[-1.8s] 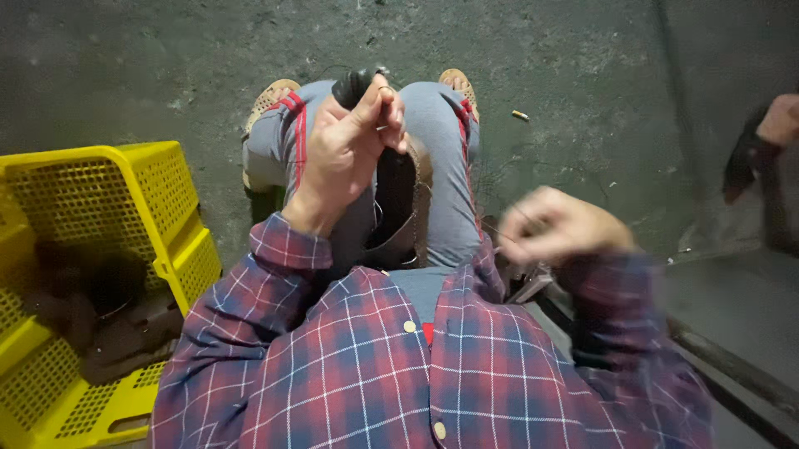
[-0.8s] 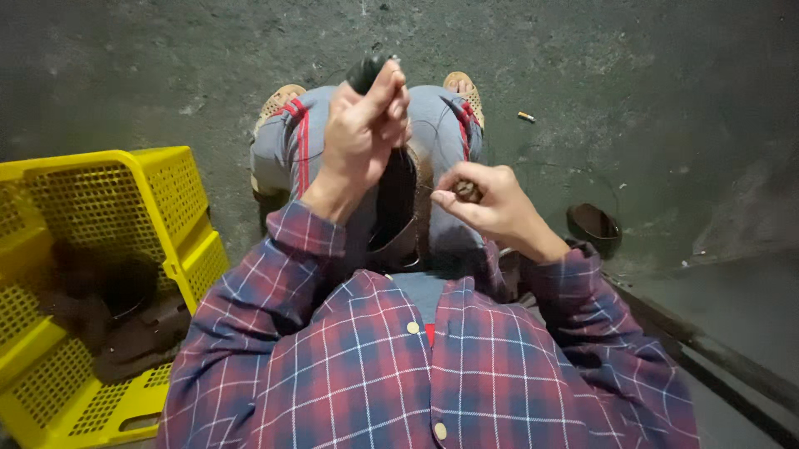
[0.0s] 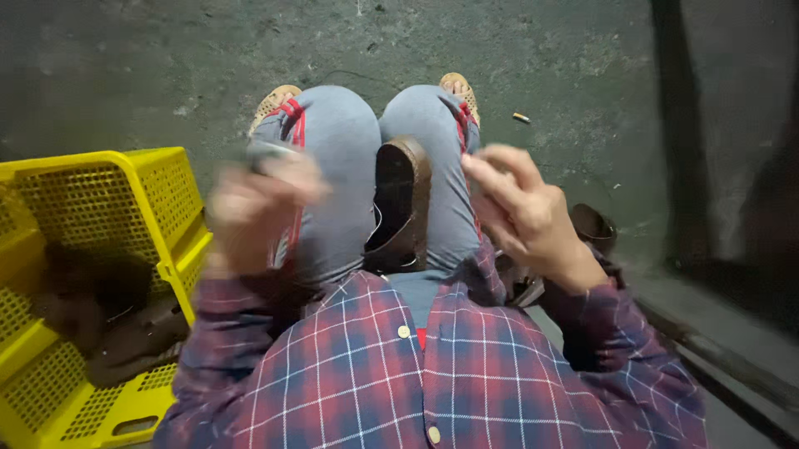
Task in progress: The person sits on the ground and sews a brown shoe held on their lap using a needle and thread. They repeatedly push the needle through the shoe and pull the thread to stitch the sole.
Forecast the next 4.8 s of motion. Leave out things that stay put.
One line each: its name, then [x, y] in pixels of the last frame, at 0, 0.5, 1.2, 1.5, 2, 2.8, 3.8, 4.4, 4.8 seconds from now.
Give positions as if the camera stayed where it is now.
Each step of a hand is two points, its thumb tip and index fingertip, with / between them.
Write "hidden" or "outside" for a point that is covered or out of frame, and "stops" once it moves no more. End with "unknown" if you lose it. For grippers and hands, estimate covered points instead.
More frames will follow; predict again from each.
wooden-handled stitching awl: [489, 185] [459, 190] [463, 180] [454, 181] [454, 177] [472, 189] [453, 202] [649, 148] [453, 200]
dark sewing thread: [387, 185] [355, 182] [385, 178] [396, 177] [402, 180] [428, 183] [413, 187] [408, 184] [406, 178]
left hand: [273, 173]/[286, 171] [242, 158]/[240, 143] [417, 152]/[383, 145] [412, 158]/[385, 145] [403, 215]/[396, 203] [416, 183]/[412, 162] [406, 184]/[405, 201] [390, 182]/[385, 201] [397, 184]/[399, 204]
right hand: [475, 200]/[461, 161] [458, 198]/[431, 176] [476, 195]/[430, 160] [448, 192]/[425, 175] [448, 186]/[426, 174] [505, 208]/[458, 183] [441, 212]/[436, 191] [648, 104]/[619, 110] [455, 215]/[449, 199]

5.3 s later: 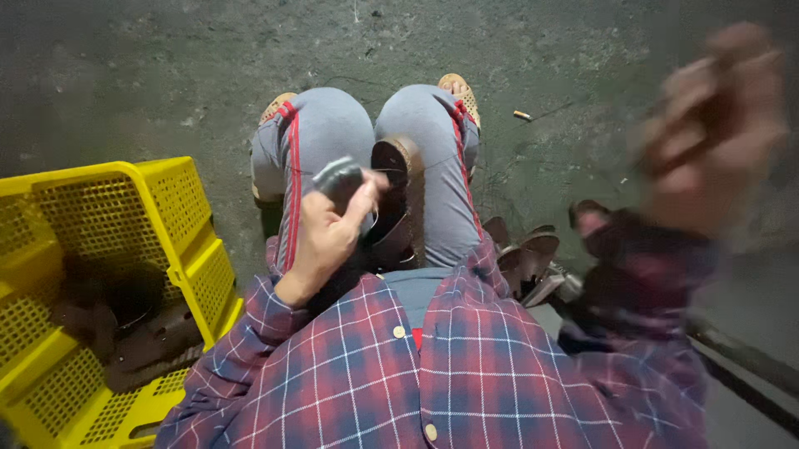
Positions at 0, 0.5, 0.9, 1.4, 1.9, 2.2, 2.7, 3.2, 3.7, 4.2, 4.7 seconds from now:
wooden-handled stitching awl: [712, 112] [440, 173] [445, 166] [476, 175] [454, 183] [455, 183] [458, 176] [439, 172] [449, 171] [448, 171] [487, 184]
dark sewing thread: [399, 177] [411, 174] [410, 152] [433, 187] [354, 185] [385, 181] [398, 182] [391, 185] [397, 180] [400, 177] [430, 173]
left hand: [373, 184]/[381, 193] [395, 190]/[393, 174] [382, 54]/[379, 78] [409, 216]/[414, 201] [141, 168]/[112, 181] [367, 159]/[365, 131] [401, 161]/[380, 147] [398, 162]/[375, 151] [397, 204]/[402, 201] [397, 187]/[393, 181] [389, 186]/[389, 177]
right hand: [710, 74]/[692, 76] [425, 185]/[423, 167] [417, 182]/[425, 189] [451, 189]/[451, 184] [451, 194]/[425, 173] [456, 194]/[425, 171] [474, 191]/[427, 169] [439, 183]/[413, 169] [445, 178]/[415, 167] [454, 182]/[419, 167] [465, 197]/[449, 170]

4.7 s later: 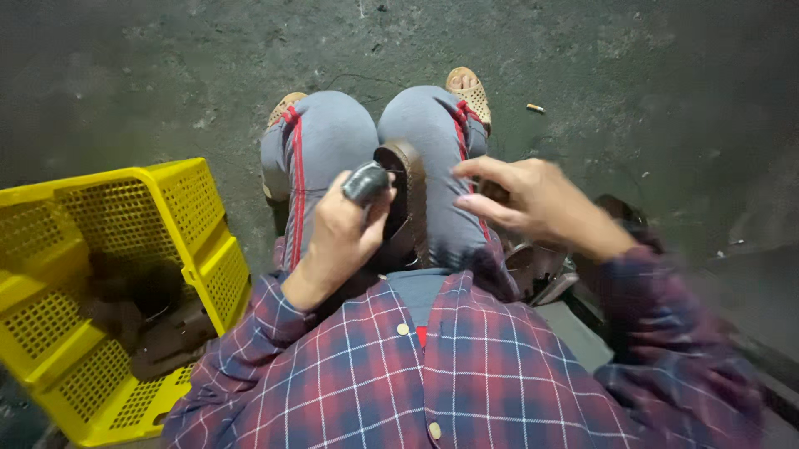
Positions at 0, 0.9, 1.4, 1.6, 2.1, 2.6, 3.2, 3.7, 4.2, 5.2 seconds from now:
brown shoe: [403, 206] [403, 206] [403, 206] [403, 206] [403, 206] [394, 214] [379, 213] [411, 200] stops
wooden-handled stitching awl: [489, 190] [428, 191] [609, 121] [456, 166] [453, 151] [427, 162] [410, 182] [469, 218] [468, 161] [462, 195]
dark sewing thread: [431, 178] [398, 184] [427, 168] [421, 170] [423, 130] [371, 147] [343, 267] [352, 268] [357, 172] [413, 184]
left hand: [390, 192]/[389, 184] [391, 187]/[394, 199] [386, 182]/[388, 162] [386, 191]/[387, 176] [361, 36]/[364, 65] [302, 94]/[333, 113] [308, 290]/[311, 284] [267, 310]/[260, 303] [329, 138]/[331, 159] [429, 165]/[427, 154]
right hand: [467, 202]/[450, 175] [444, 202]/[433, 189] [638, 68]/[624, 38] [436, 178]/[435, 152] [424, 175]/[427, 180] [408, 178]/[402, 144] [400, 196]/[394, 162] [452, 232]/[454, 229] [446, 174]/[426, 144] [463, 205]/[436, 180]

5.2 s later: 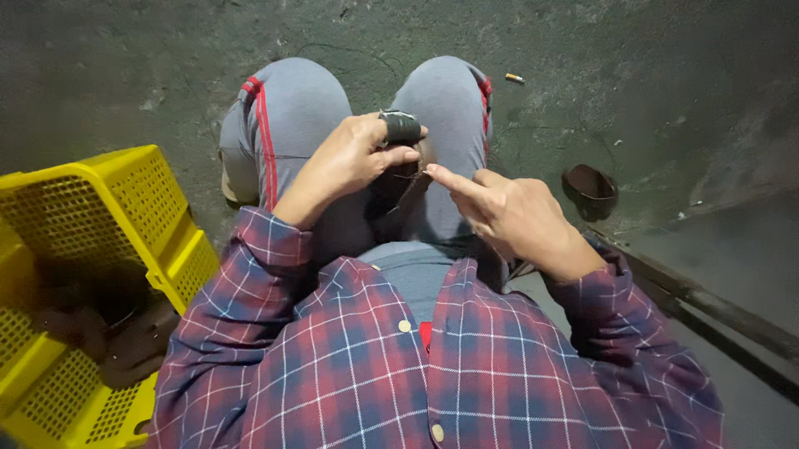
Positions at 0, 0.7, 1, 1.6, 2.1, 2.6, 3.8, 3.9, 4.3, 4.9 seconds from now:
wooden-handled stitching awl: [459, 187] [469, 180] [464, 175] [468, 183] [477, 189] [477, 202] [768, 132] [746, 146] [458, 188] [451, 164]
dark sewing thread: [404, 176] [414, 175] [414, 174] [425, 176] [427, 184] [434, 191] [406, 180] [411, 178] [420, 186] [409, 152]
left hand: [422, 155]/[418, 142] [434, 151]/[429, 138] [429, 152]/[417, 132] [425, 195]/[430, 187] [415, 187]/[415, 166] [403, 204]/[402, 189] [382, 183]/[386, 179] [389, 184]/[395, 170] [402, 183]/[400, 178] [394, 9]/[403, 26]
right hand: [460, 197]/[431, 172] [467, 192]/[442, 169] [456, 183]/[439, 165] [464, 191]/[439, 175] [488, 208]/[449, 179] [451, 210]/[449, 192] [792, 94]/[776, 83] [790, 110]/[769, 100] [436, 190]/[442, 188] [422, 181]/[430, 184]

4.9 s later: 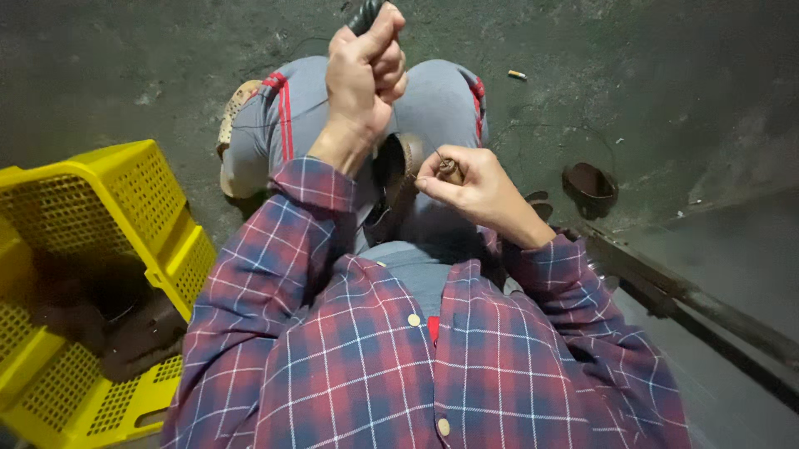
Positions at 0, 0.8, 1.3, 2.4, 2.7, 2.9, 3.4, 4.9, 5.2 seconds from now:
wooden-handled stitching awl: [448, 168] [456, 189] [460, 180] [452, 173] [457, 177] [457, 174] [458, 173] [478, 191] [464, 207]
dark sewing thread: [406, 156] [348, 171] [401, 176] [401, 180] [408, 175] [407, 172] [413, 172] [426, 182] [424, 193]
left hand: [391, 11]/[400, 28] [187, 134]/[167, 140] [417, 199]/[410, 131] [387, 211]/[381, 203] [402, 185]/[408, 173] [399, 182]/[401, 169] [407, 190]/[405, 174] [394, 197]/[390, 191] [410, 196]/[404, 205]
right hand: [419, 185]/[426, 188] [452, 200]/[425, 173] [466, 186]/[434, 174] [446, 185]/[431, 175] [451, 184]/[429, 172] [455, 183]/[428, 171] [451, 180]/[428, 170] [450, 199]/[443, 185] [434, 212]/[433, 209]

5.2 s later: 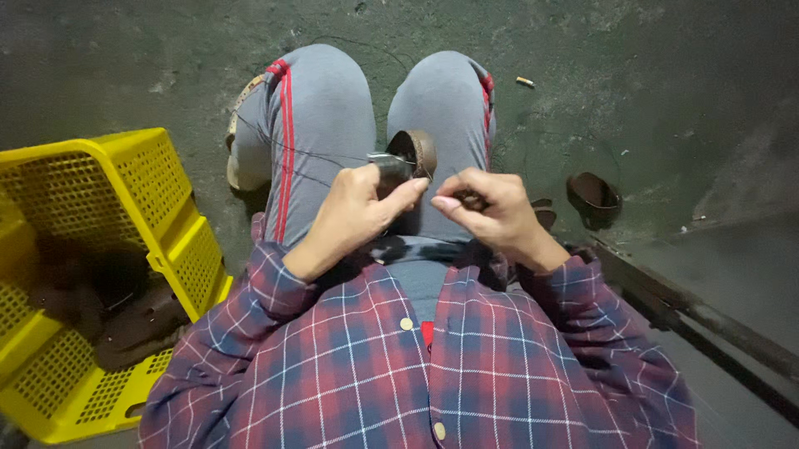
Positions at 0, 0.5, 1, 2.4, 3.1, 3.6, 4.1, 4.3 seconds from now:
brown shoe: [411, 175] [411, 175] [411, 175] [400, 175] [411, 196] [408, 210] [412, 229] [412, 229]
wooden-handled stitching awl: [469, 198] [436, 192] [764, 123] [427, 137] [502, 195] [461, 194] [491, 227] [479, 240]
dark sewing thread: [431, 183] [413, 180] [403, 162] hidden [413, 237] [385, 265] [336, 239] [329, 253]
left hand: [417, 185]/[411, 194] [405, 176]/[406, 195] [380, 169]/[386, 161] outside/[352, 14] [366, 249]/[373, 247] [339, 267]/[341, 257] [293, 254]/[275, 247] [421, 279]/[426, 255]
right hand: [439, 203]/[439, 200] [443, 207]/[434, 192] outside/[773, 67] [403, 158]/[409, 137] [481, 190]/[481, 157] [436, 196]/[432, 165] [462, 243]/[452, 188] [443, 249]/[434, 202]

